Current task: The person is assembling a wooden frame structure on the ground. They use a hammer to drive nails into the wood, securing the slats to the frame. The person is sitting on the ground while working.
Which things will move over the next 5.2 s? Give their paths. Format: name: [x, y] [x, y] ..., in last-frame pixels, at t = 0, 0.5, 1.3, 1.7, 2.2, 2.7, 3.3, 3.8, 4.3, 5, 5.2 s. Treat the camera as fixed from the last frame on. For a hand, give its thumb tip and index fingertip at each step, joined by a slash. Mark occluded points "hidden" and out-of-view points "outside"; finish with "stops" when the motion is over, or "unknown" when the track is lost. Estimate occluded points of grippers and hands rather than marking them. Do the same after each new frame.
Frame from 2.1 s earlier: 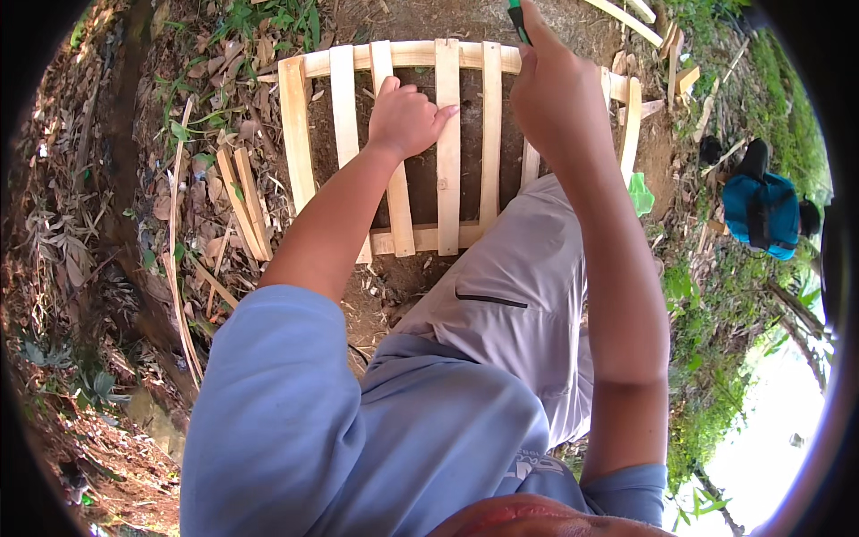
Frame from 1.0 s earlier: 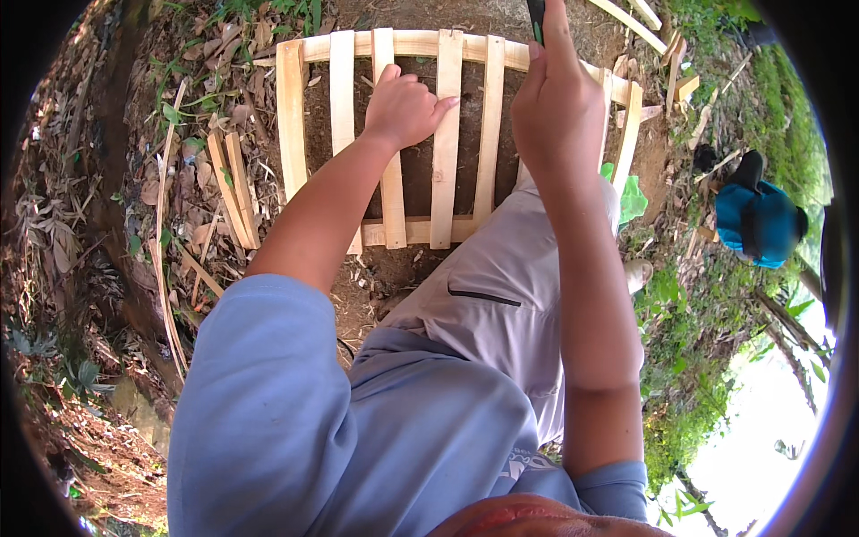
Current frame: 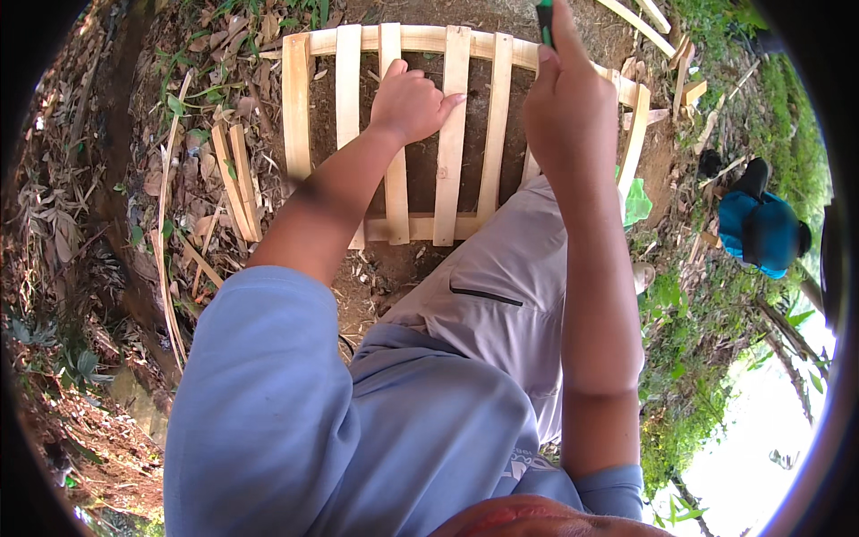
green and black claw hammer: [545, 13] [570, 12] [539, 31] [484, 58] [519, 80] [654, 341] [653, 330] [649, 315] stops
left hand: [461, 97]/[424, 113] [462, 98]/[424, 115] [460, 98]/[422, 115] [461, 96]/[420, 112] [458, 96]/[422, 106] [466, 91]/[424, 91] [383, 83]/[363, 94] [398, 94]/[374, 101] stops
right hand: [551, 61]/[561, 8] [540, 64]/[565, 48] [520, 88]/[534, 97] [486, 114]/[499, 123] [521, 141]/[530, 152] [623, 357]/[613, 360] [626, 343]/[616, 344] [623, 333]/[613, 339] stops

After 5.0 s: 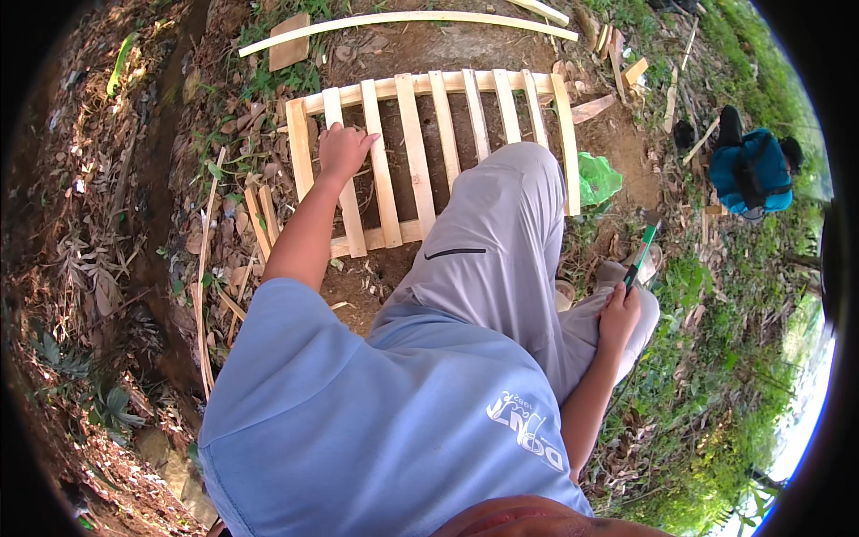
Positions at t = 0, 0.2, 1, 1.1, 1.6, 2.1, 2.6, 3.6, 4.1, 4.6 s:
green and black claw hammer: [640, 255] [640, 255] [635, 254] [636, 254] [619, 214] [619, 222] [625, 235] [534, 210] [536, 205] [536, 203]
bunch of small metal nails: hidden hidden [388, 134] [410, 138] [551, 232] [548, 234] [527, 235] hidden hidden hidden
left hand: [376, 137]/[360, 147] [376, 136]/[357, 145] [391, 126]/[403, 116] [412, 129]/[424, 123] [557, 224]/[563, 217] [557, 237]/[567, 231] [532, 225]/[542, 223] [372, 85]/[370, 86] [356, 78]/[352, 79] [278, 145]/[283, 149]
right hand: [620, 284]/[612, 293] [620, 283]/[612, 294] [617, 283]/[612, 295] [615, 284]/[612, 296] [560, 248]/[578, 260] [556, 251]/[578, 258] [568, 255]/[589, 262] [502, 260]/[523, 260] [500, 254]/[525, 258] [502, 251]/[525, 255]

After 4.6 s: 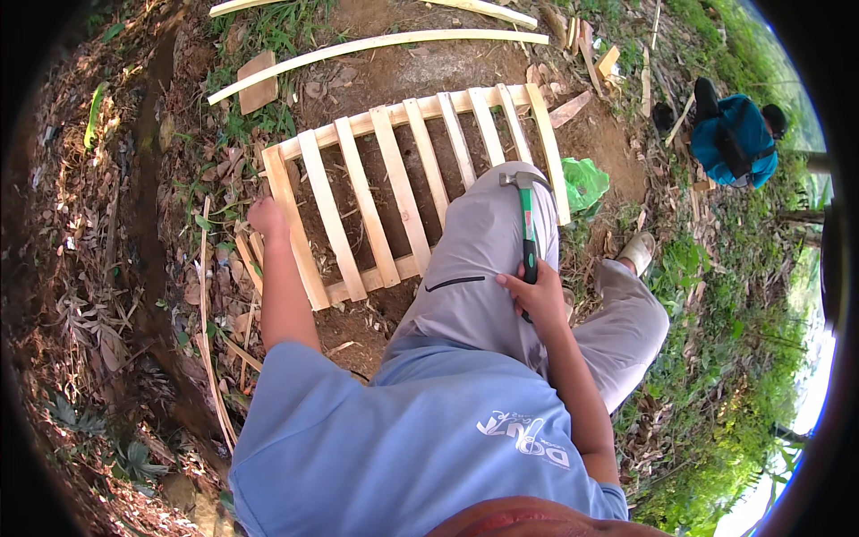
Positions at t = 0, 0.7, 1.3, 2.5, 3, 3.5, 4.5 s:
green and black claw hammer: [528, 226] [545, 240] [527, 233] [533, 234] [505, 158] [424, 80] [416, 85]
slatted wooden frame: [417, 188] [448, 182] [455, 180] stops
left hand: [262, 194]/[267, 196] [300, 166]/[303, 166] [320, 118]/[317, 120] [393, 97]/[389, 96] [397, 99]/[395, 99] stops
right hand: [499, 279]/[522, 279] [511, 293]/[532, 295] [498, 281]/[518, 283] [503, 280]/[522, 285] [511, 206]/[516, 211] [439, 112]/[439, 97] [437, 126]/[437, 99]

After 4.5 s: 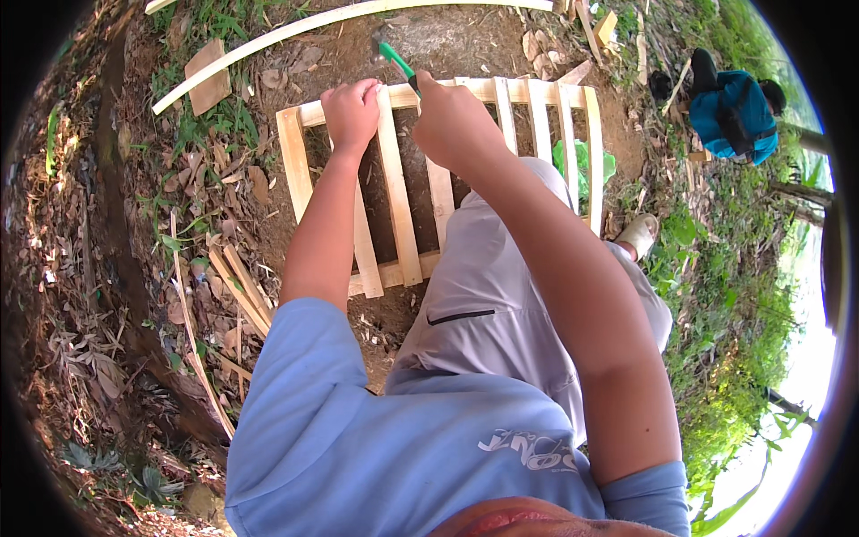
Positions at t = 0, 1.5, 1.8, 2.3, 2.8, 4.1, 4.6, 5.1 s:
green and black claw hammer: [404, 67] [478, 117] [483, 118] [417, 56] [404, 76] [410, 66] [421, 28] [445, 36]
left hand: [377, 86]/[377, 86] [370, 94]/[366, 97] [412, 178]/[400, 183] stops
right hand: [434, 120]/[431, 84] [486, 159]/[490, 135] [488, 161]/[492, 135] [439, 114]/[436, 81] [433, 114]/[430, 74] [433, 118]/[435, 79] [427, 79]/[433, 37] [439, 102]/[456, 87]

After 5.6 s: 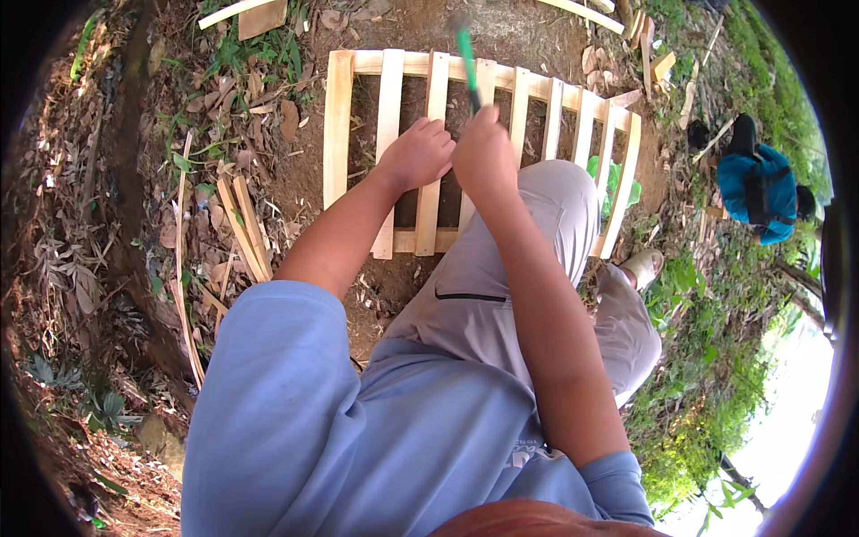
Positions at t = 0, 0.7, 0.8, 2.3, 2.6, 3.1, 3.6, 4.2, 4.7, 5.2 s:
green and black claw hammer: [470, 74] [498, 42] [508, 39] [673, 321] [662, 314] [653, 314] [641, 314] [629, 323] [615, 302] [601, 301]
slatted wooden frame: [483, 156] [483, 156] [483, 156] [483, 156] [483, 156] [483, 156] [483, 156] [477, 143] [512, 165] [512, 165]
bunch of small metal nails: hidden hidden hidden [606, 324] [599, 327] [561, 324] hidden hidden hidden hidden
left hand: [450, 158]/[441, 154] [449, 160]/[439, 155] [449, 160]/[440, 155] [611, 300]/[626, 319] [602, 302]/[618, 319] [577, 310]/[583, 319] [430, 133]/[428, 136] [313, 111]/[316, 111] [345, 79]/[342, 81] [421, 25]/[413, 27]
right hand: [467, 130]/[482, 130] [473, 103]/[487, 113] [476, 95]/[489, 106] [605, 347]/[626, 354] [598, 344]/[619, 349] [580, 342]/[594, 349] [578, 339]/[592, 345] [579, 341]/[590, 347] [567, 330]/[576, 336] [566, 320]/[574, 325]

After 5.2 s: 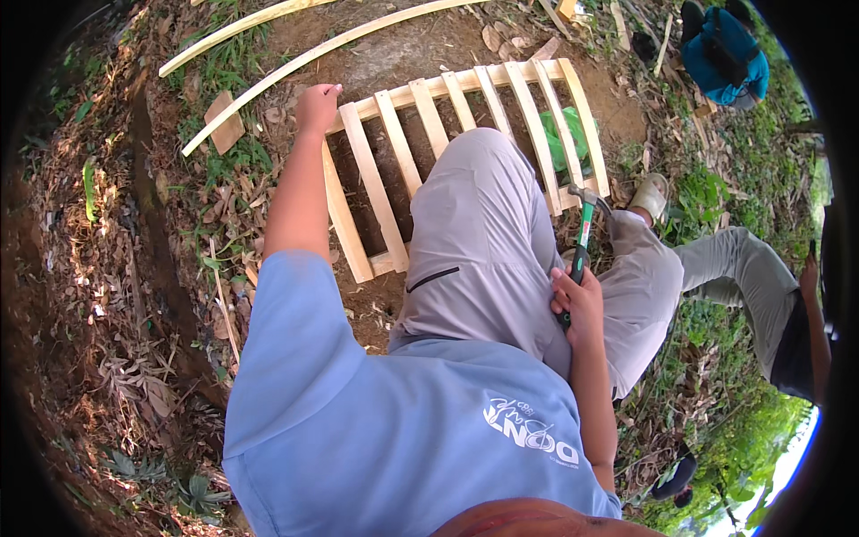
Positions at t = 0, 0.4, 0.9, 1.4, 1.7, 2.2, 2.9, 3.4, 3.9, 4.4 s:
green and black claw hammer: [584, 239] [583, 234] [579, 234] [578, 233] [579, 234] [576, 237] [576, 237] [464, 97] [350, 91] [337, 67]
left hand: [338, 88]/[336, 92] [340, 93]/[339, 100] [343, 91]/[347, 98] [352, 97]/[352, 103] [351, 99]/[349, 101] [351, 101]/[346, 103] [350, 101]/[344, 103] [351, 103]/[345, 105] [353, 104]/[347, 105] [356, 104]/[352, 108]
right hand: [555, 272]/[568, 274] [555, 271]/[568, 273] [560, 267]/[569, 269] [558, 266]/[567, 268] [560, 265]/[567, 268] [555, 268]/[566, 271] [554, 273]/[567, 275] [482, 147]/[486, 145] [383, 113]/[384, 105] [377, 108]/[379, 99]

